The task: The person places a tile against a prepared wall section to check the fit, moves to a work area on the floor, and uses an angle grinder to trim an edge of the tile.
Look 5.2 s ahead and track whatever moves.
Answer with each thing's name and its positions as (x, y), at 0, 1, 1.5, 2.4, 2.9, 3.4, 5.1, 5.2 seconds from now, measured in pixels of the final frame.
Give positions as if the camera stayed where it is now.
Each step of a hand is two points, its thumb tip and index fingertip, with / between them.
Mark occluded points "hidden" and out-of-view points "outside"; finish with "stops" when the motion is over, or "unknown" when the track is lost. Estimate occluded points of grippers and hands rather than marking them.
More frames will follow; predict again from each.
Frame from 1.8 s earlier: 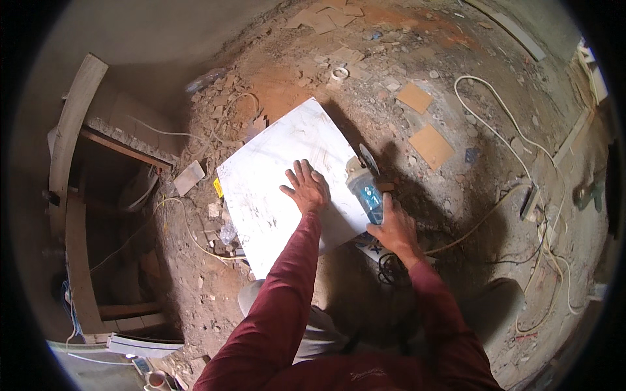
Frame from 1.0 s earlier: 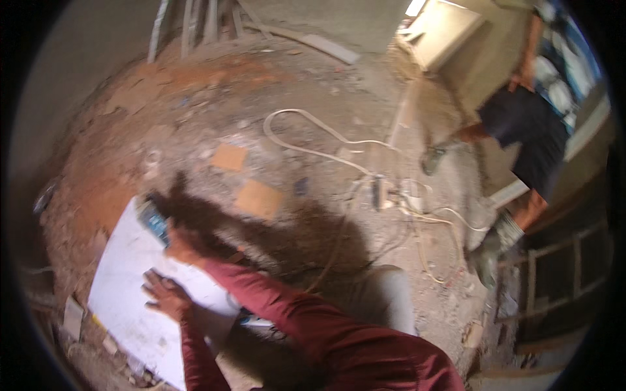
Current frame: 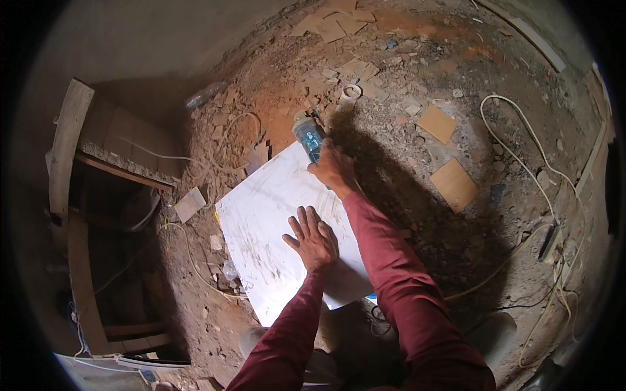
blue and grey angle grinder: (310, 137) (310, 139) (317, 148) (326, 166) (335, 180) (342, 190) (373, 244) (374, 248)
right hand: (312, 166)/(327, 145) (313, 167)/(326, 146) (319, 177)/(333, 154) (332, 200)/(346, 173) (340, 216)/(355, 188) (347, 226)/(363, 197) (375, 281)/(396, 248) (376, 283)/(397, 251)

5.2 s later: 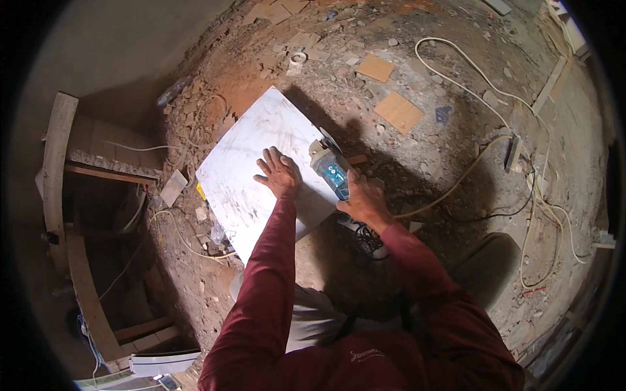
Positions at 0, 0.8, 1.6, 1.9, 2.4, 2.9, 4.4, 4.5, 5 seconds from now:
blue and grey angle grinder: (331, 169) (354, 194) (387, 159) (312, 127) (275, 107) (273, 108) (295, 132) (296, 133) (306, 143)
right hand: (341, 202)/(352, 169) (361, 230)/(377, 196) (383, 194)/(398, 170) (324, 159)/(337, 132) (283, 129)/(294, 107) (281, 132)/(290, 110) (304, 161)/(315, 133) (306, 163)/(317, 136) (317, 173)/(326, 146)

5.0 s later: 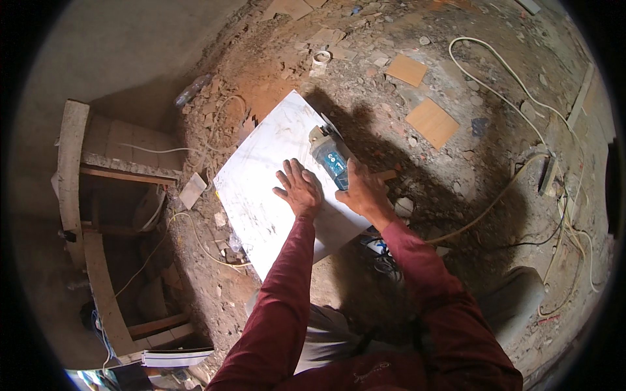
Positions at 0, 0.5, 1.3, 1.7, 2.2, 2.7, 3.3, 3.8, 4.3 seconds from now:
blue and grey angle grinder: (331, 157) (346, 177) (391, 216) (407, 212) (396, 223) (454, 153) (473, 131) (476, 131) (458, 133)
right hand: (342, 191)/(352, 161) (353, 214)/(368, 177) (394, 252)/(413, 216) (429, 236)/(403, 229) (434, 230)/(404, 238) (455, 162)/(456, 153) (467, 157)/(485, 138) (473, 164)/(486, 156) (377, 137)/(379, 134)

